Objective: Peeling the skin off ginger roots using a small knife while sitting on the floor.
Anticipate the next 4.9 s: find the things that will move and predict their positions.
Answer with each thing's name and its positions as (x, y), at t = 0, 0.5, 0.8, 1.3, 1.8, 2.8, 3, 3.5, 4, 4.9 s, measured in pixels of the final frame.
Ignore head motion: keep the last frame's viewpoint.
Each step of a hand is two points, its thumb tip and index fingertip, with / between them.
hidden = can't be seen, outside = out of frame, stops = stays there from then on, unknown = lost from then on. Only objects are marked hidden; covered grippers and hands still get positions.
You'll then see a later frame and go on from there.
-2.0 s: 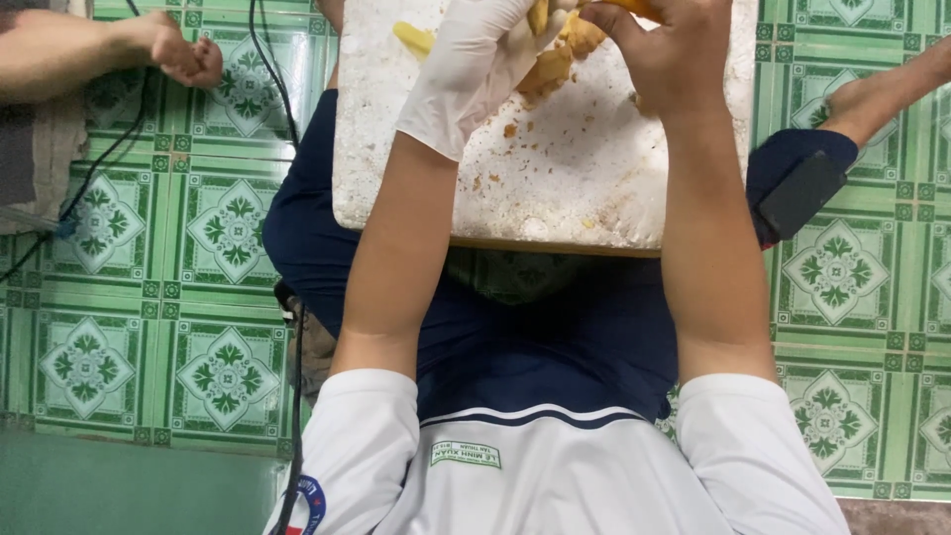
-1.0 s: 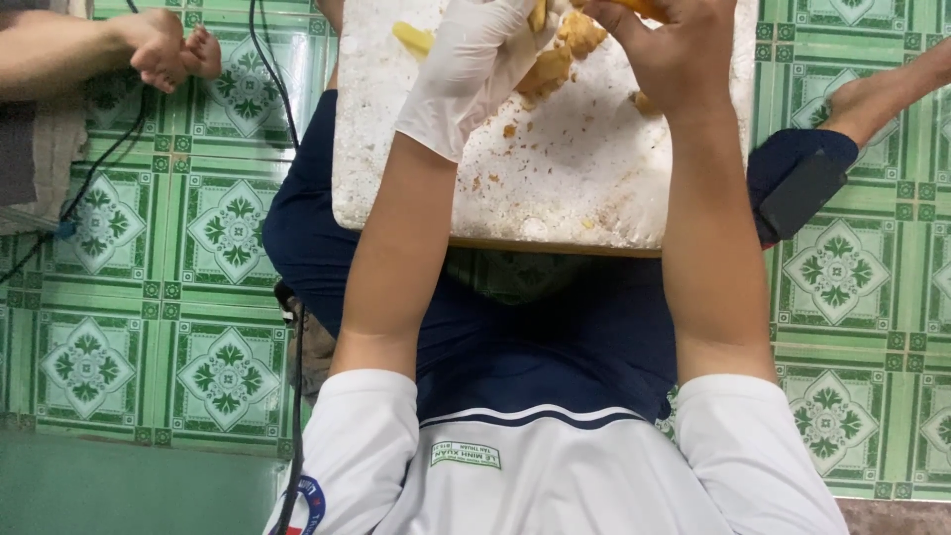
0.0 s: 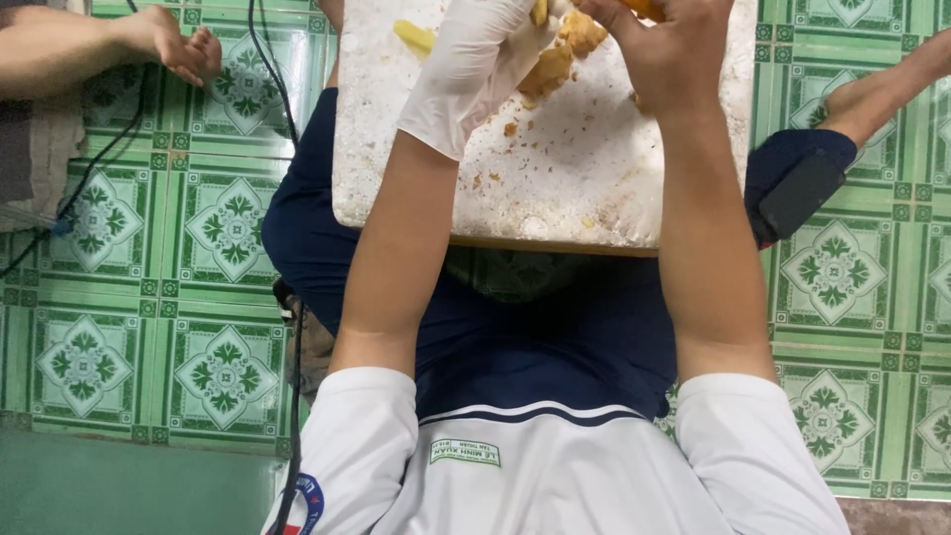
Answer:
small knife with yellow handle: (636, 4) (653, 11) (639, 8) (585, 5) (557, 36) (554, 82) (554, 81) (580, 64) (568, 73) (684, 24)
long peeled ginger root: (539, 9) (532, 9) (535, 24) (525, 32) (516, 38) (512, 98) (512, 99) (505, 79) (506, 88) (513, 102)
left hand: outside outside (526, 11)/outside (529, 38)/outside (528, 55)/outside (512, 103)/(522, 53) (513, 100)/(522, 50) (498, 77)/(510, 32) (497, 78)/(514, 35) (520, 114)/(528, 58)
right hand: (579, 4)/outside (612, 0)/(636, 18) (606, 20)/(640, 34) (599, 38)/(614, 4) (588, 53)/(602, 38) (573, 106)/(605, 74) (572, 108)/(605, 72) (606, 88)/(619, 62) (598, 88)/(615, 59) (664, 56)/(662, 37)

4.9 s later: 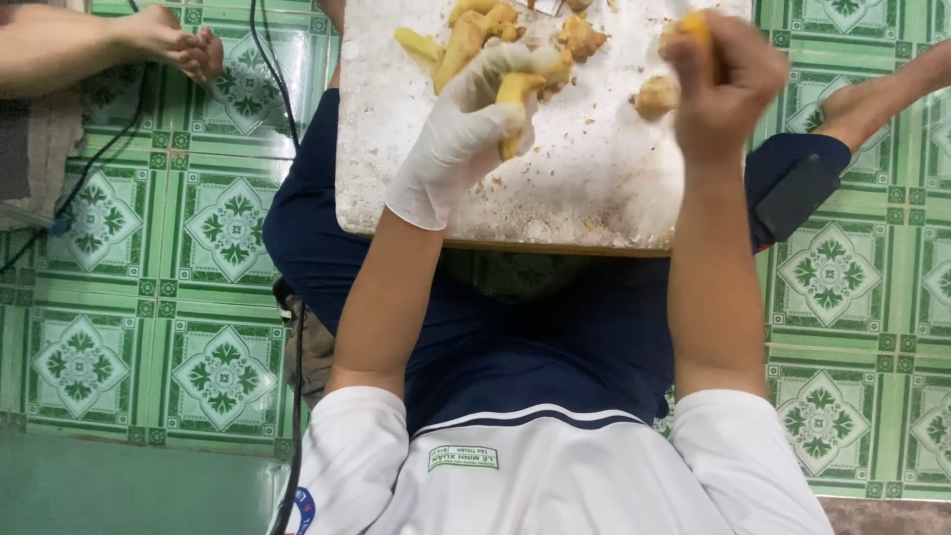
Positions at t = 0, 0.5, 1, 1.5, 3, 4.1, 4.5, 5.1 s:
small knife with yellow handle: (687, 22) (573, 60) (576, 59) (622, 26) (585, 76) (546, 83) (483, 121) (492, 156)
long peeled ginger root: (513, 101) (501, 72) (506, 66) (516, 75) (484, 55) (453, 47) (432, 38) (488, 57)
left hand: (520, 113)/(529, 56) (500, 116)/(516, 16) (502, 121)/(528, 18) (503, 121)/(536, 30) (459, 41)/(491, 66) (437, 35)/(483, 18) (413, 31)/(446, 25) (462, 49)/(506, 65)
right hand: (666, 55)/(664, 35) (595, 88)/(614, 66) (597, 82)/(612, 67) (632, 58)/(632, 45) (590, 93)/(595, 85) (571, 99)/(574, 109) (527, 142)/(535, 139) (773, 197)/(810, 213)

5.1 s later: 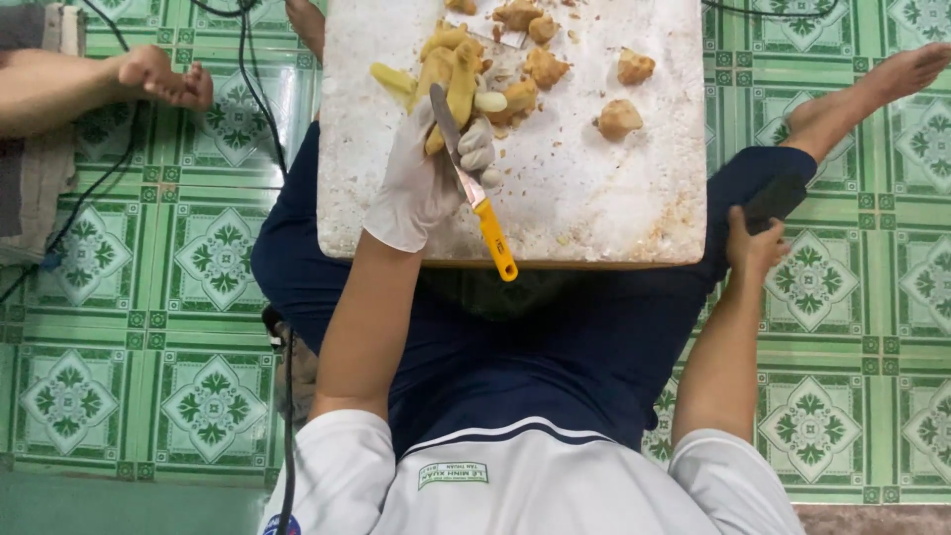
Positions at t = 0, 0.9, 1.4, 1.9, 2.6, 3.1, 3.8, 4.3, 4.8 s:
long peeled ginger root: (459, 95) (449, 93) (447, 94) (444, 89) stops
black smartphone: (773, 204) (796, 192) (766, 168) (738, 158) (731, 151) (741, 155) (733, 159) stops
left hand: (436, 90)/(476, 102) (423, 83)/(469, 90) (420, 85)/(467, 92) (423, 83)/(467, 87) (410, 85)/(457, 88) (409, 85)/(457, 87) (413, 85)/(457, 91) (409, 79)/(453, 86) (406, 87)/(449, 90)
right hand: (746, 207)/(783, 219) (789, 209)/(781, 201) (748, 193)/(760, 164) (726, 188)/(729, 154) (703, 202)/(714, 167) (693, 193)/(731, 157) (712, 191)/(723, 156) stops

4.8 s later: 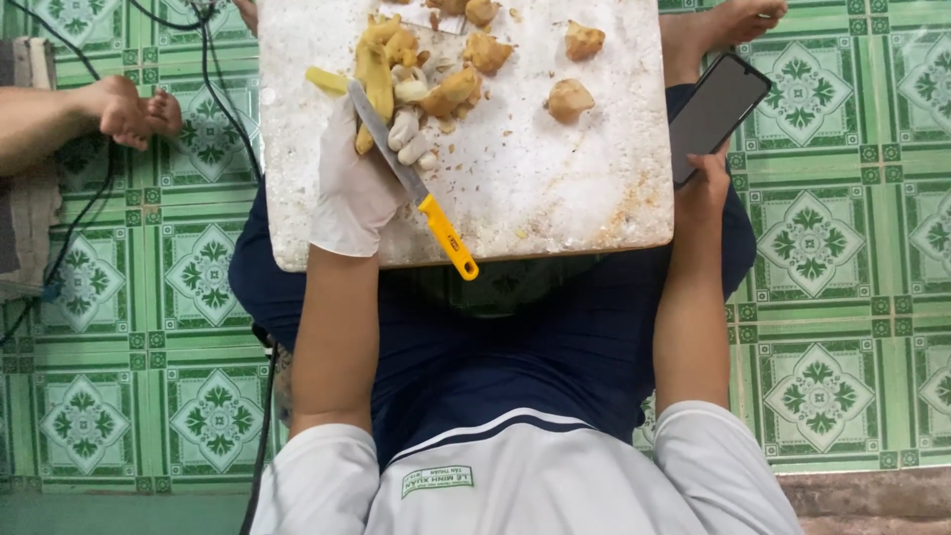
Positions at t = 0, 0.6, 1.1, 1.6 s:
black smartphone: (715, 117) (716, 116) (719, 116) (754, 122)
right hand: (694, 161)/(712, 111) (688, 168)/(707, 110) (686, 168)/(711, 112) (720, 158)/(729, 108)

